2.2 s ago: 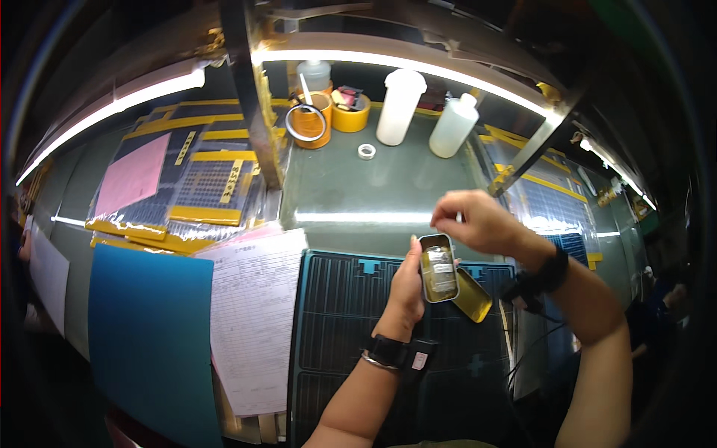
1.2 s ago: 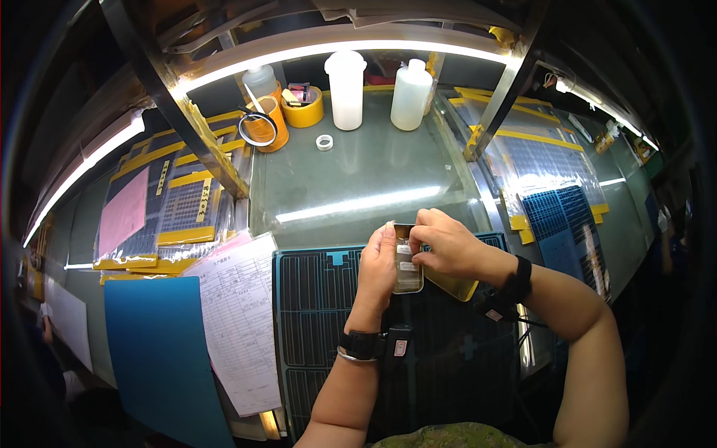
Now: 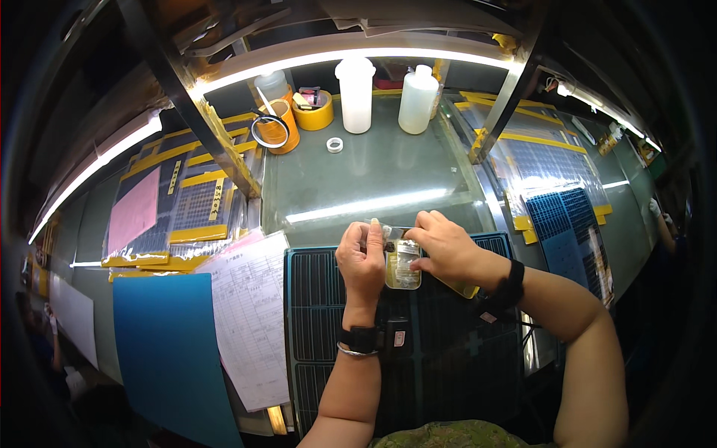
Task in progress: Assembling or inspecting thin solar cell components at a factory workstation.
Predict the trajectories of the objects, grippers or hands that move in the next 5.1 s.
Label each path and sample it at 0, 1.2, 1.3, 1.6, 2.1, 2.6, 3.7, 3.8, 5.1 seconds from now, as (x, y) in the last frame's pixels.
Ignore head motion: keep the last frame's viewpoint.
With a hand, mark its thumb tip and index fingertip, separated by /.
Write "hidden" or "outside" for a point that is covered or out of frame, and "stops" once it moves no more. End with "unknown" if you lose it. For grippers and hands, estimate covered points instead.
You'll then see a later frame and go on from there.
small metal tin base: (402, 265) (409, 268) (409, 268) (409, 268) (409, 268) (409, 268) (386, 264) (385, 264) (421, 176)
printed tin lid with gold inside: (464, 288) (464, 288) (464, 288) (464, 288) (464, 288) (452, 270) (398, 249) (396, 249) (423, 165)
small clear plastic bag: (397, 241) (414, 239) (414, 239) (414, 241) (416, 244) (403, 262) hidden hidden hidden
left hand: (376, 225)/(377, 241) (396, 235)/(391, 237) (396, 235)/(391, 237) (399, 236)/(393, 238) (394, 235)/(391, 234) (373, 226)/(365, 228) (362, 245)/(367, 247) (362, 246)/(368, 248) (299, 302)/(299, 288)
right hand: (415, 265)/(410, 241) (422, 239)/(417, 232) (422, 239)/(417, 232) (421, 241)/(417, 234) (425, 241)/(420, 234) (467, 260)/(475, 249) (397, 267)/(411, 225) (393, 270)/(405, 227) (420, 192)/(418, 167)

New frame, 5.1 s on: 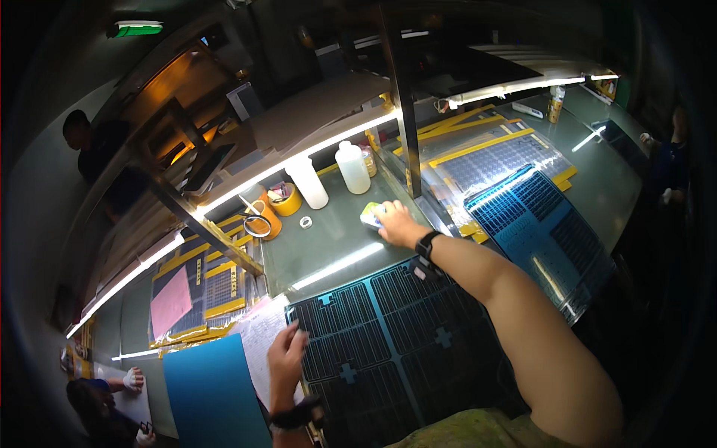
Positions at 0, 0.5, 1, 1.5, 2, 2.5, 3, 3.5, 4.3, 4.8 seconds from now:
blue panel covered with fine-lined black film: (394, 354) (394, 354) (390, 351) (385, 356) (391, 358) (382, 368) (381, 371) (383, 373) (399, 365) (443, 254)
left hand: (300, 336)/(300, 328) outside (333, 447)/(349, 442) (334, 447)/(348, 438) outside/(347, 443) outside outside outside (329, 447)/(328, 434) (280, 414)/(278, 388)
right hand: (382, 235)/(374, 216) (441, 226)/(439, 224) (448, 241)/(448, 240) (471, 235)/(471, 234) (452, 248)/(451, 246) (468, 219)/(469, 220) (466, 225)/(468, 228) (469, 243)/(473, 241) (505, 366)/(487, 365) (551, 324)/(539, 296)

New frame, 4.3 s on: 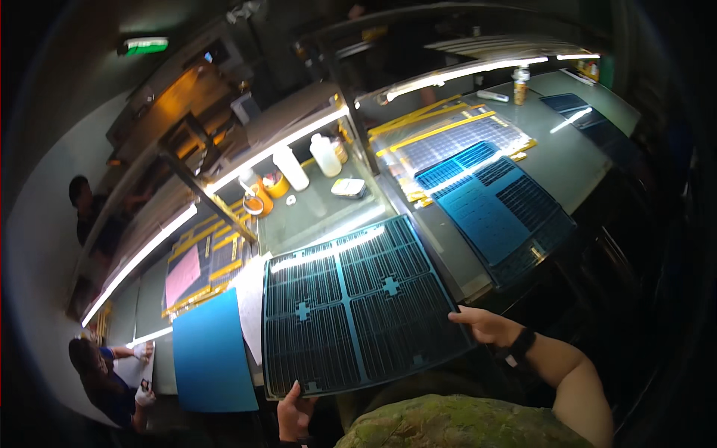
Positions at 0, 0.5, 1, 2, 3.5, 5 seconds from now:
blue panel covered with fine-lined black film: (348, 302) (337, 183) (385, 6) (405, 60) hidden hidden
left hand: (295, 384)/(297, 374) (245, 319)/(246, 298) (281, 318)/(290, 307) (252, 379)/(258, 373) (222, 437)/(223, 429) outside
right hand: (451, 316)/(437, 316) (470, 261)/(455, 236) (430, 28)/(428, 24) (438, 39)/(431, 57) (540, 272)/(534, 277) (305, 303)/(310, 305)

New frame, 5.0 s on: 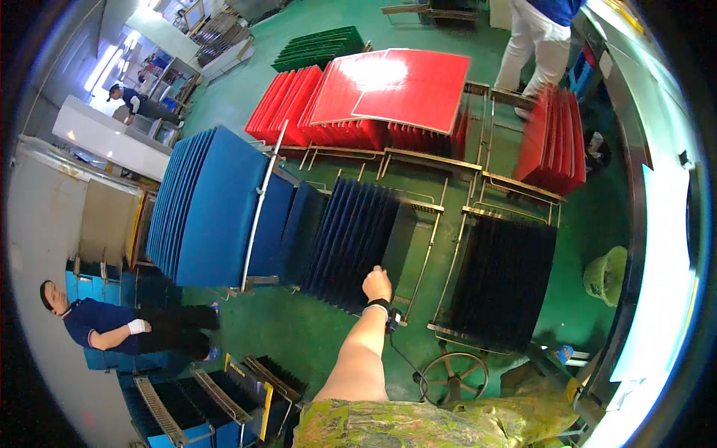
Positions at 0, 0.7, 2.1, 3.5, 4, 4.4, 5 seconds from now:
plain blue panel: (241, 207) (378, 189) outside hidden hidden hidden hidden
black film with wide grid lines: hidden hidden hidden hidden hidden outside (575, 438)
left hand: (381, 272)/(381, 276) (289, 248)/(293, 251) (572, 432)/(574, 432) outside outside unknown
right hand: (610, 412)/(606, 407) (562, 446)/(561, 436) outside unknown

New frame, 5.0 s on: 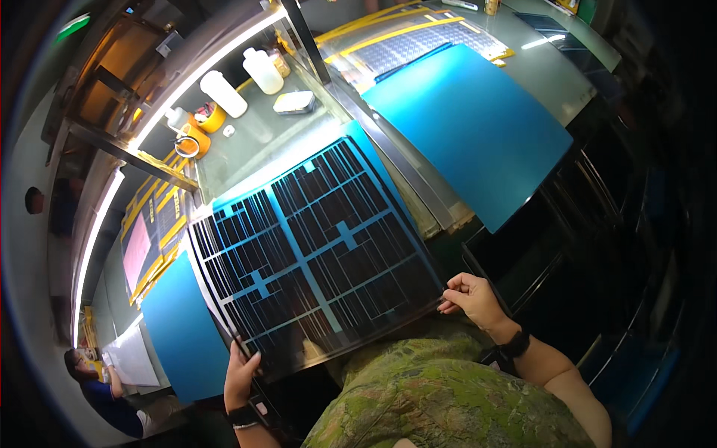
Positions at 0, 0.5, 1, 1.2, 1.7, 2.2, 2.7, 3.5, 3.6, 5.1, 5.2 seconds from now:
black film with wide grid lines: (305, 260) (301, 238) (301, 240) (302, 239) (298, 239) (318, 227) (321, 225) (317, 246) (316, 245) (311, 250) (311, 250)
left hand: (257, 354)/(247, 334) (251, 341)/(249, 338) (251, 348)/(251, 347) (252, 349)/(251, 350) (252, 352)/(253, 353) (272, 349)/(266, 347) (273, 347)/(271, 348) (281, 366)/(283, 373) (281, 366)/(279, 373) (243, 233)/(220, 225) (242, 233)/(217, 227)
right hand: (446, 291)/(446, 291) (442, 277)/(450, 277) (440, 281)/(449, 282) (441, 279)/(449, 280) (441, 271)/(449, 270) (460, 253)/(464, 252) (462, 252)/(465, 251) (450, 243)/(453, 231) (439, 234)/(436, 219) (453, 252)/(435, 234) (464, 267)/(446, 252)

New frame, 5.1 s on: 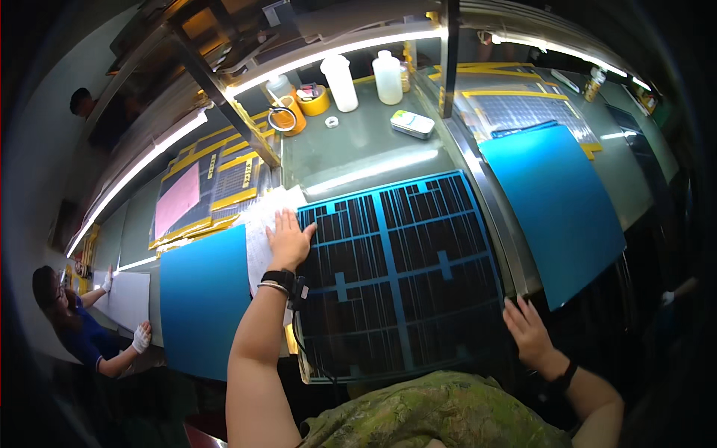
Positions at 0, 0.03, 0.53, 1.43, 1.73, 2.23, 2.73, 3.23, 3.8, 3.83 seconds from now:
plain blue panel: (393, 277) (393, 277) (393, 277) (417, 254) (429, 280) stops
plain blue panel: (556, 207) (556, 207) (556, 207) (556, 207) (556, 207) (558, 206) (645, 191) (545, 242) (551, 234) (552, 234)
left hand: (319, 226)/(294, 208) (317, 226)/(290, 208) (311, 374)/(299, 363) (321, 325)/(302, 284) (352, 324)/(325, 293) (413, 300)/(393, 266) (515, 245)/(526, 238) (489, 261)/(520, 269) stops
right hand: (515, 319)/(508, 299) (518, 335)/(510, 318) (514, 310)/(502, 297) (510, 141)/(496, 146) (577, 186)/(584, 178) (593, 267)/(587, 271) (640, 286)/(643, 271) (550, 330)/(554, 306) (517, 348)/(523, 337) (522, 346)/(526, 336)

